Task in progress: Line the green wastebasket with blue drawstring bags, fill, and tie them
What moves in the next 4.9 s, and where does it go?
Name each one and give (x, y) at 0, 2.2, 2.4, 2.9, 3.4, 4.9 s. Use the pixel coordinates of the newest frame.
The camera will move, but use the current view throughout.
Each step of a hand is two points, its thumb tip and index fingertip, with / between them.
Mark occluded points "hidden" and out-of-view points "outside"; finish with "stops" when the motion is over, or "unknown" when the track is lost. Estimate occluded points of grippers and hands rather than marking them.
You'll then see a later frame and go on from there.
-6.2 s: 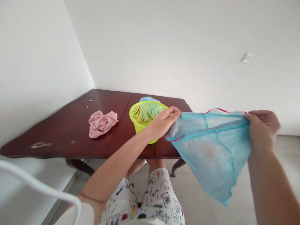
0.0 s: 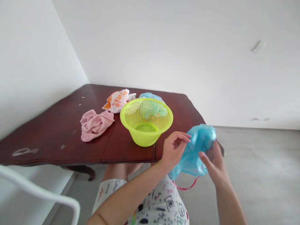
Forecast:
blue drawstring bag: (195, 150) (189, 134) stops
blue drawstring bag: (151, 99) (151, 99) (158, 98) (179, 92) (188, 142) (180, 161)
left hand: (188, 139)/(189, 142) (115, 174)/(119, 170) (115, 175)/(119, 170) (116, 176)/(121, 171) (139, 175)/(143, 180) (162, 162)/(159, 160)

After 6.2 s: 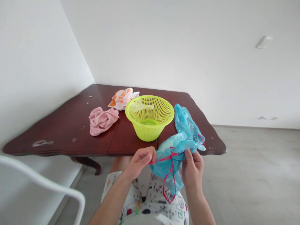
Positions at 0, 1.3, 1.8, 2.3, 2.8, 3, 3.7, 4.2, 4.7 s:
blue drawstring bag: (173, 160) (166, 168) (161, 164) (159, 176) (177, 181) (176, 181) (165, 178) (165, 176) (170, 176)
left hand: (151, 155)/(146, 166) (165, 163)/(165, 160) unknown
right hand: (186, 149)/(181, 151) (179, 142)/(176, 153) (206, 138)/(202, 140) (208, 140)/(198, 143) (182, 141)/(180, 142) (179, 138)/(178, 140) (182, 139)/(183, 142) (184, 140)/(185, 143) (183, 145)/(184, 144)

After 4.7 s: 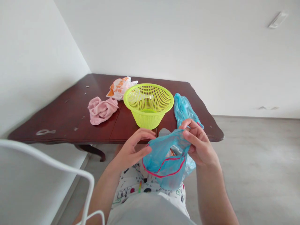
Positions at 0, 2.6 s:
blue drawstring bag: (169, 158) (192, 173)
right hand: (182, 129)/(182, 129) (90, 212)/(119, 196)

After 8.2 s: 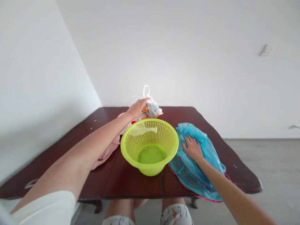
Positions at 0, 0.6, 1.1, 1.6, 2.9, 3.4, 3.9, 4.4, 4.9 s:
blue drawstring bag: (197, 161) (197, 161) (195, 156) (197, 155) (199, 155) (199, 156) (202, 157) stops
orange and white plastic bag with gray contents: (151, 109) (158, 123) stops
left hand: (146, 110)/(150, 100) (135, 114)/(130, 112) (111, 130)/(115, 128) (128, 155)/(130, 155) (125, 156)/(127, 156) (123, 156)/(124, 156) (131, 159)/(133, 161) (134, 161)/(134, 161) (134, 161)/(134, 163)
right hand: (183, 143)/(184, 136) (182, 142)/(184, 136) (180, 140)/(182, 133) (180, 141)/(181, 134) (192, 168)/(196, 157) (192, 168)/(196, 158) (203, 167)/(201, 163) (205, 166)/(202, 161) (192, 163)/(192, 162)

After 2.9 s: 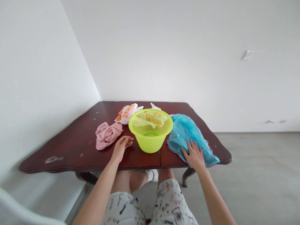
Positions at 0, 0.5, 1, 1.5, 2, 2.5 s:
left hand: (130, 137)/(130, 139) (128, 137)/(128, 139) (135, 140)/(136, 143) (136, 142)/(136, 143) (137, 142)/(136, 145) (126, 138)/(129, 145)
right hand: (183, 149)/(186, 141) (183, 149)/(186, 141) (191, 146)/(190, 144) (192, 143)/(190, 141) (183, 144)/(183, 143) (192, 140)/(192, 141)

